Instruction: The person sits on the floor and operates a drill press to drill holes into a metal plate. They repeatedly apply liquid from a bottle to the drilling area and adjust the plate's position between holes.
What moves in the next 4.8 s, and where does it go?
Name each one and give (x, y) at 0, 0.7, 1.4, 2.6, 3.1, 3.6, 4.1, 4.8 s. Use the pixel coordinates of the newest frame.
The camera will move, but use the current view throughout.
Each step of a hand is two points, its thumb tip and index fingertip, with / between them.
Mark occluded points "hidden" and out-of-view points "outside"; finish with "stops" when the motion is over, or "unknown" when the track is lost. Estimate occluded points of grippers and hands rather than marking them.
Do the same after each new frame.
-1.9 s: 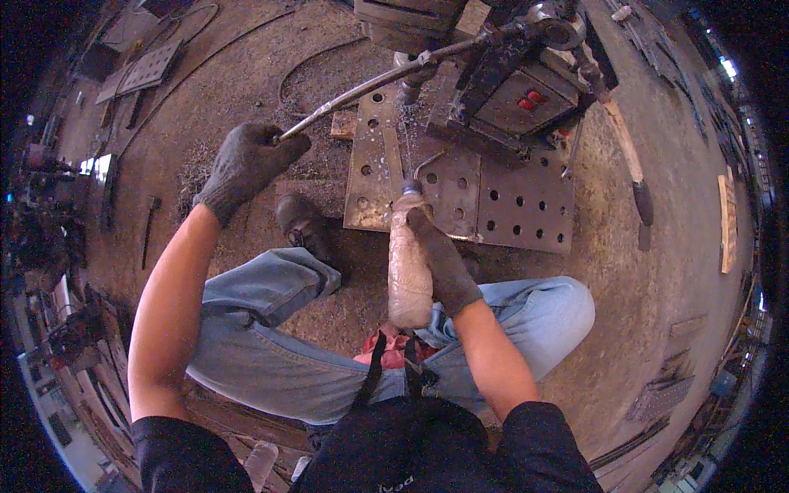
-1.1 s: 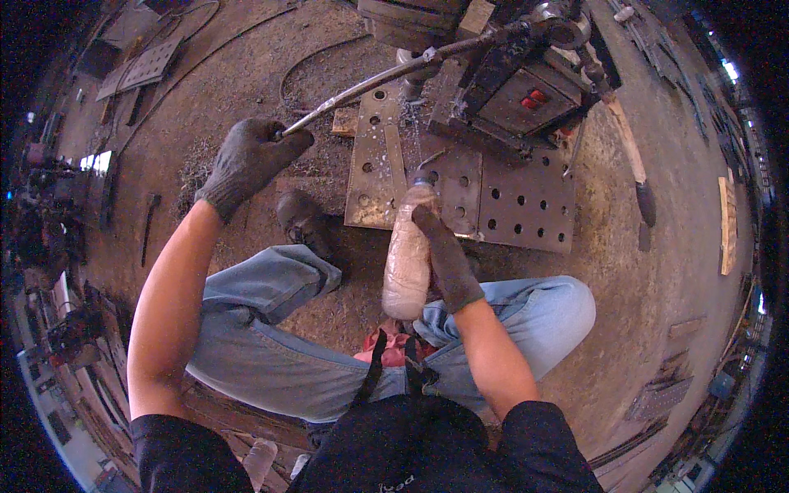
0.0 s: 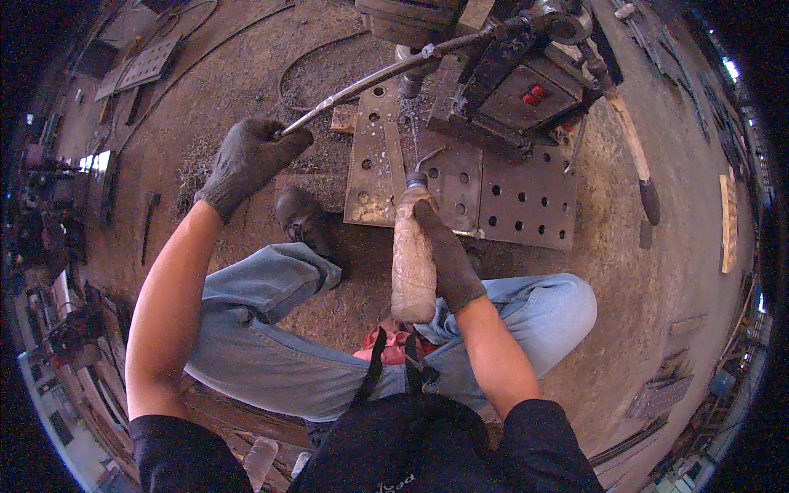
plastic squirt bottle: (414, 251) (399, 258) (438, 246) (421, 252) (427, 250) (421, 236) (425, 250) (427, 250)
right hand: (422, 204)/(405, 217) (390, 231)/(387, 214) (437, 205)/(433, 205) (424, 204)/(414, 209) (431, 199)/(417, 213) (429, 202)/(422, 200) (433, 200)/(410, 214) (433, 200)/(415, 213)

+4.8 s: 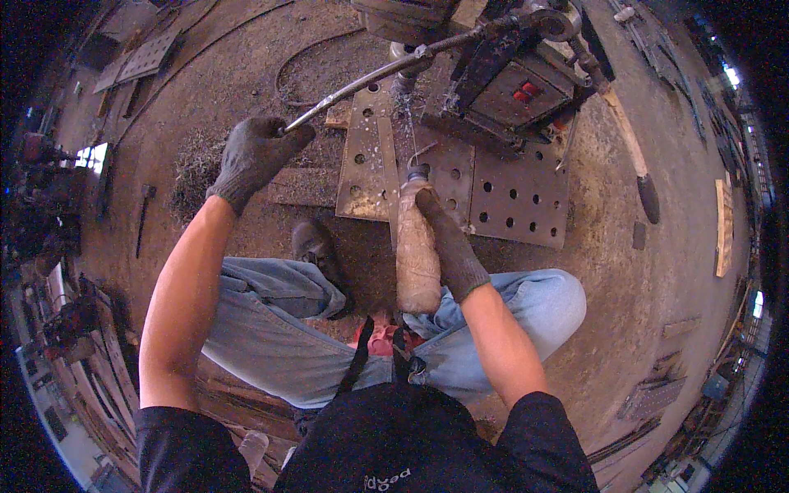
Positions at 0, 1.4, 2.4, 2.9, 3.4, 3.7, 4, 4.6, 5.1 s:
right hand: (424, 194)/(406, 206) (426, 190)/(405, 208) (399, 213)/(402, 201) (421, 193)/(405, 207) (415, 198)/(405, 202) (403, 209)/(404, 204) (405, 206)/(402, 204) (418, 195)/(402, 208) (399, 213)/(402, 204)

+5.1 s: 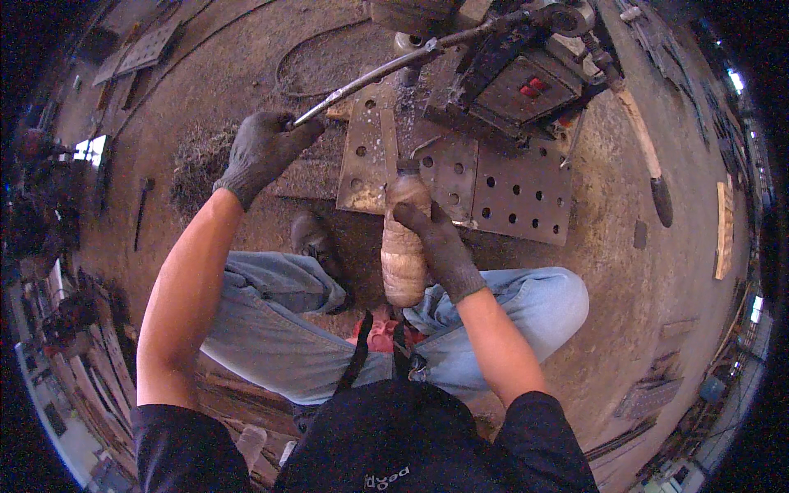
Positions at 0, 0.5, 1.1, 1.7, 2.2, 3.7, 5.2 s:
right hand: (402, 208)/(405, 198) (420, 193)/(406, 202) (408, 203)/(417, 191) (420, 192)/(400, 202) (425, 188)/(405, 199) (416, 196)/(412, 191) (402, 210)/(407, 192)

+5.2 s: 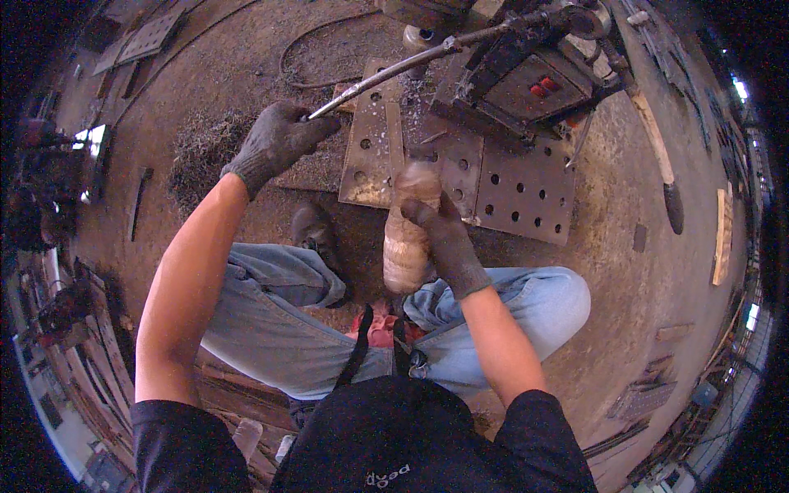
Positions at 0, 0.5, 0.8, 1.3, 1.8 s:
right hand: (407, 204)/(411, 187) (421, 190)/(410, 199) (423, 189)/(412, 200) (423, 190)/(416, 188) (417, 194)/(414, 188)

